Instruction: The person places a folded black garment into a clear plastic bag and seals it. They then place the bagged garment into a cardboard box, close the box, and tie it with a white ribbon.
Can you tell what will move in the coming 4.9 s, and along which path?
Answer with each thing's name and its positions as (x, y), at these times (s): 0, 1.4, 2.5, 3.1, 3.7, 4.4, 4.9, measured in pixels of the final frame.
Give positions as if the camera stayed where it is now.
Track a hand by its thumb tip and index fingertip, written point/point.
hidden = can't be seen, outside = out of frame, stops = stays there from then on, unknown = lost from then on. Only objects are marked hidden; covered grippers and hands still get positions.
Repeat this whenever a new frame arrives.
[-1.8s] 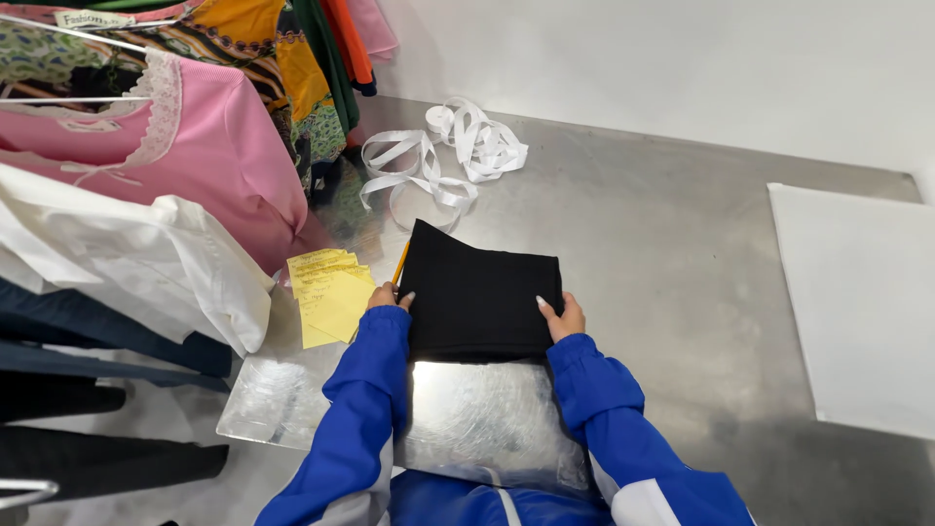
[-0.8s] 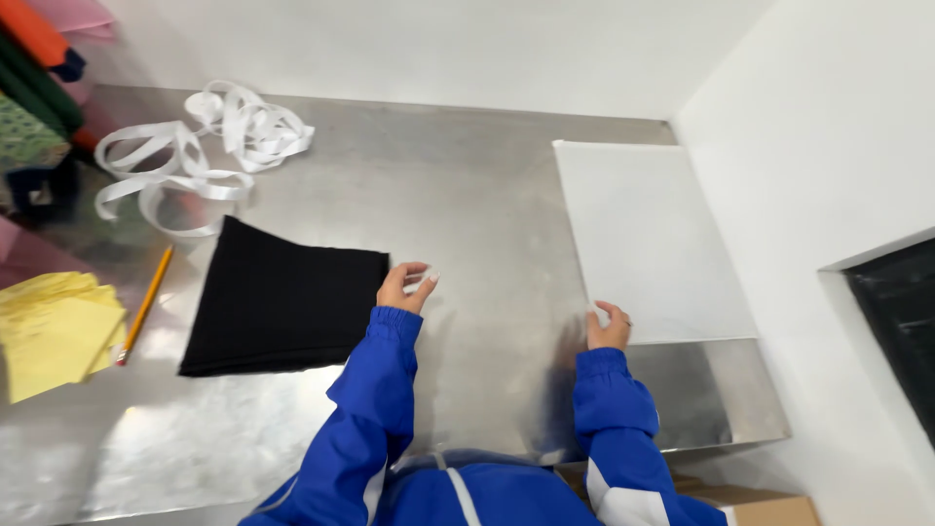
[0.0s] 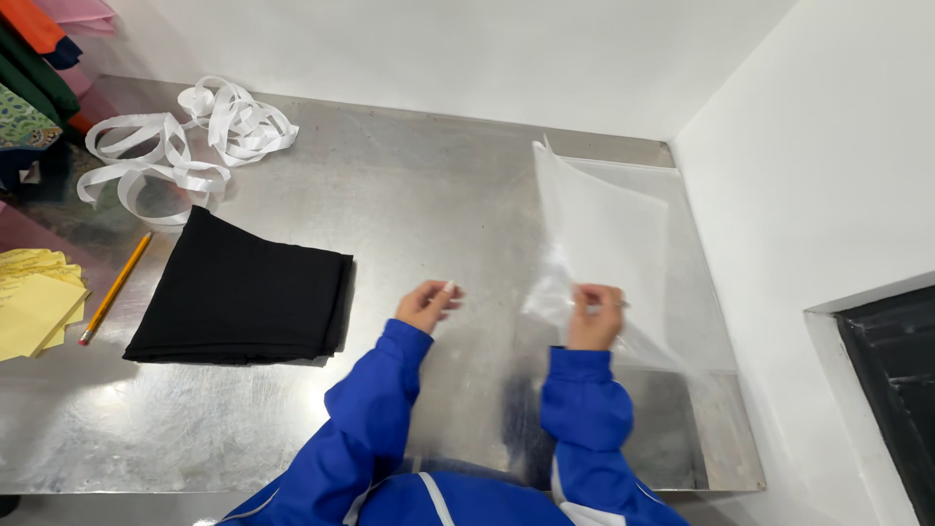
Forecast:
clear plastic bag: (602, 256) (589, 256) (622, 262) (576, 249) (397, 219) (394, 239) (388, 241)
left hand: (453, 285)/(457, 288) (513, 277)/(515, 267) (577, 292)/(561, 273) (509, 243)/(510, 243) (379, 259)/(376, 263) (436, 303)/(421, 280) (381, 280)/(380, 278)
right hand: (576, 291)/(581, 292) (681, 285)/(687, 285) (652, 357)/(649, 364) (613, 326)/(575, 344) (491, 292)/(496, 296) (463, 292)/(467, 302) (456, 305)/(471, 286)

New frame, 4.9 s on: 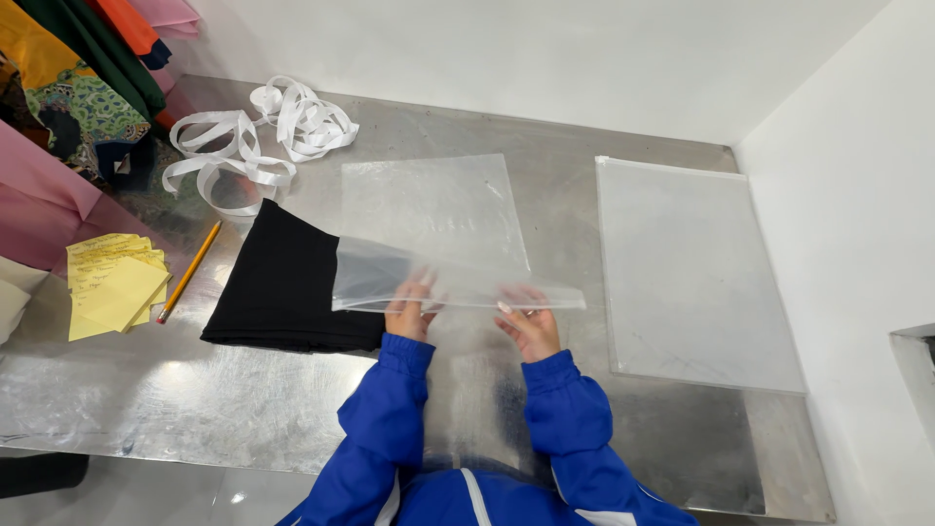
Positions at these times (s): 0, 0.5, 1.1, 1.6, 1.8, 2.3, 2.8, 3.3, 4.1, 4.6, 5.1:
folded black garment: (297, 286) (297, 286) (297, 286) (297, 286) (297, 286) (297, 286) (301, 270) (367, 279) (403, 280) (410, 283) (424, 272)
clear plastic bag: (438, 241) (445, 295) (537, 264) (553, 250) (551, 253) (549, 258) (538, 254) (535, 250) (550, 246) stops
left hand: (431, 279)/(429, 277) (387, 304)/(388, 297) (470, 284)/(472, 290) (489, 300)/(476, 299) (446, 279)/(439, 277) (396, 298)/(376, 271) (365, 281)/(353, 259) (416, 267)/(391, 257) (471, 284)/(461, 259) (498, 298)/(491, 276) (412, 299)/(380, 302)
right hand: (503, 308)/(518, 290) (507, 283)/(526, 255) (590, 289)/(626, 290) (490, 318)/(495, 290) (512, 298)/(514, 275) (487, 326)/(481, 292) (470, 296)/(469, 270) (450, 308)/(463, 274) (507, 256)/(514, 247) (486, 239)/(494, 238) (517, 318)/(533, 285)

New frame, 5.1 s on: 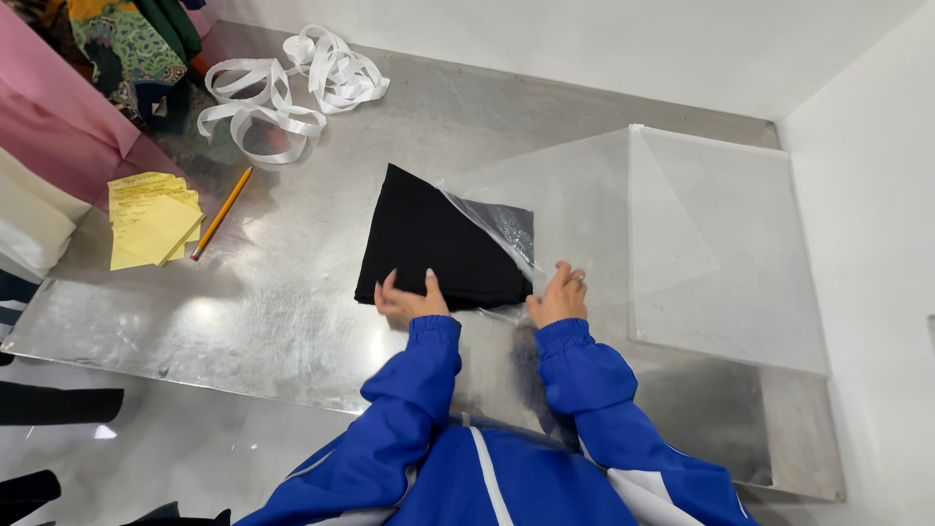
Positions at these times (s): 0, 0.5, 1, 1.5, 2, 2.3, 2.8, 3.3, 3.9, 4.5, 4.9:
folded black garment: (443, 248) (445, 243) (469, 249) (493, 239) (509, 228) (501, 237) (487, 228) (475, 217) (455, 205) (461, 189) (433, 195)
clear plastic bag: (577, 226) (569, 232) (570, 218) (570, 213) (574, 200) (570, 200) (550, 197) (488, 171) (462, 177) (466, 193) (459, 193)
left hand: (429, 275)/(396, 276) (453, 260)/(441, 274) (502, 257)/(501, 265) (501, 261)/(512, 271) (480, 199)/(470, 202) (464, 186)/(453, 194) (446, 180)/(431, 178) (374, 215)/(371, 223) (368, 233)/(370, 246) (370, 251)/(373, 261) (363, 241)/(367, 249)
right hand: (535, 301)/(555, 269) (520, 308)/(535, 271) (524, 309)/(539, 273) (539, 308)/(537, 287) (471, 258)/(494, 238) (517, 257)/(568, 272) (516, 235)/(552, 259) (519, 224)/(547, 247) (491, 217)/(524, 234) (474, 203)/(471, 228) (434, 219)/(429, 223)

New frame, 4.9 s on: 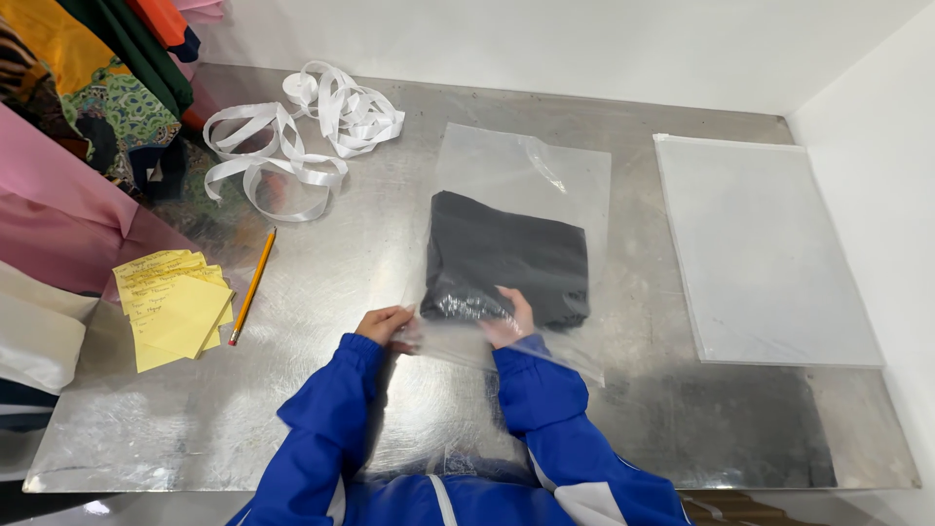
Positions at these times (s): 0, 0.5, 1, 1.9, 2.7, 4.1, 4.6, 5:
folded black garment: (505, 263) (516, 207) (513, 187) (501, 200) (507, 240) (509, 262) (503, 279) (497, 280)
clear plastic bag: (514, 245) (511, 242) (505, 237) (502, 259) (500, 300) (506, 272) (501, 283) (497, 284)
left hand: (418, 311)/(420, 317) (419, 321)/(422, 331) (422, 324)/(422, 335) (415, 328)/(412, 326) (417, 295)/(416, 297) (407, 290)/(398, 299) (411, 295)/(409, 302) (398, 288)/(383, 279)
right hand: (502, 284)/(490, 284) (501, 225)/(498, 225) (522, 210)/(526, 220) (595, 359)/(604, 353) (591, 316)/(591, 326) (602, 329)/(598, 339) (596, 325)/(596, 334) (591, 314)/(613, 297)

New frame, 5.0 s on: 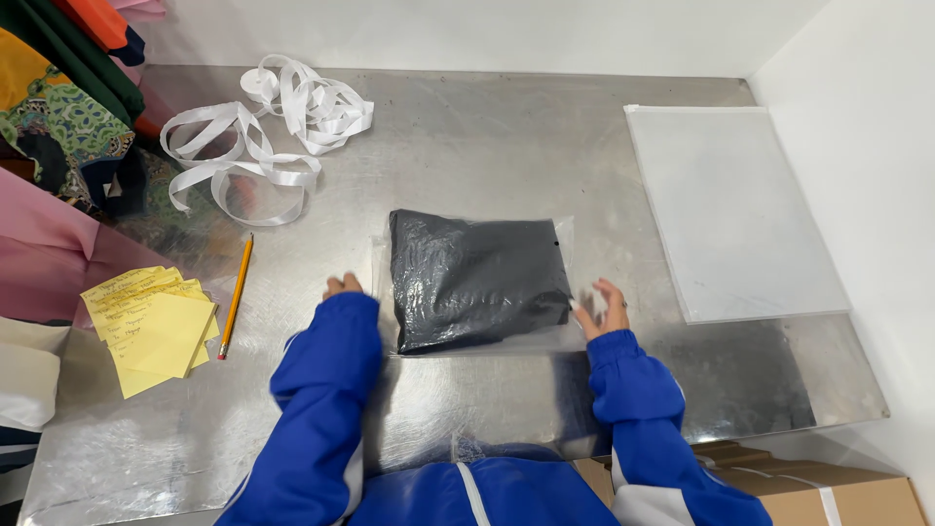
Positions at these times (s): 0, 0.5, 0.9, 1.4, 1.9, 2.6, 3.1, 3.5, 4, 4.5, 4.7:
folded black garment: (476, 281) (479, 272) (479, 269) (481, 270) (482, 270) (485, 279) (382, 289) (352, 310) stops
clear plastic bag: (476, 285) (479, 277) (479, 273) (481, 274) (482, 274) (488, 284) (386, 293) (353, 315) stops
left hand: (376, 298)/(360, 290) (481, 257)/(460, 225) (482, 259)/(460, 226) (481, 263)/(461, 229) (484, 265)/(462, 232) (404, 279)/(395, 280) (278, 308)/(270, 307) (341, 294)/(334, 290) (577, 438)/(570, 434) outside outside
right hand: (573, 306)/(593, 287) (498, 258)/(513, 229) (496, 256)/(511, 227) (495, 260)/(510, 229) (495, 264)/(510, 230) (581, 277)/(585, 277) (489, 258)/(492, 253) (580, 313)/(579, 340) outside outside outside

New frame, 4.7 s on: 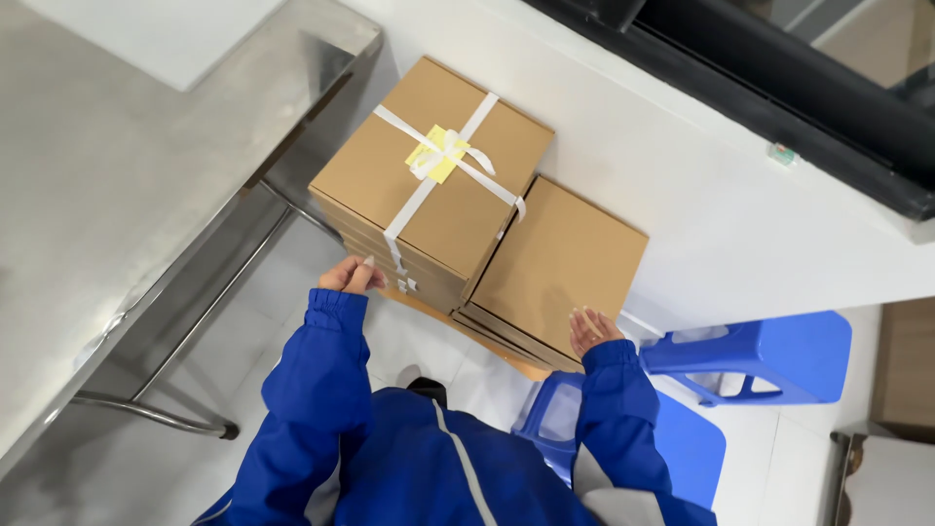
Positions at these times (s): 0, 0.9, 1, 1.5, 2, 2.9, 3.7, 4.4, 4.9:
plain cardboard box: (560, 267) (563, 249) (567, 249) (577, 245) (693, 192) (90, 179) outside outside outside
left hand: (373, 261)/(381, 274) (443, 263)/(452, 277) (451, 269)/(459, 283) (462, 284)/(469, 298) (433, 262)/(434, 269) (138, 398)/(102, 388) outside/(3, 341) outside/(12, 278) outside/(62, 272)
right hand: (596, 310)/(585, 309) (593, 298)/(610, 307) (594, 295)/(609, 305) (602, 276)/(609, 289) (727, 257)/(708, 232) (305, 216)/(312, 223) (218, 102)/(250, 123) (140, 38)/(192, 84) (185, 71)/(222, 108)

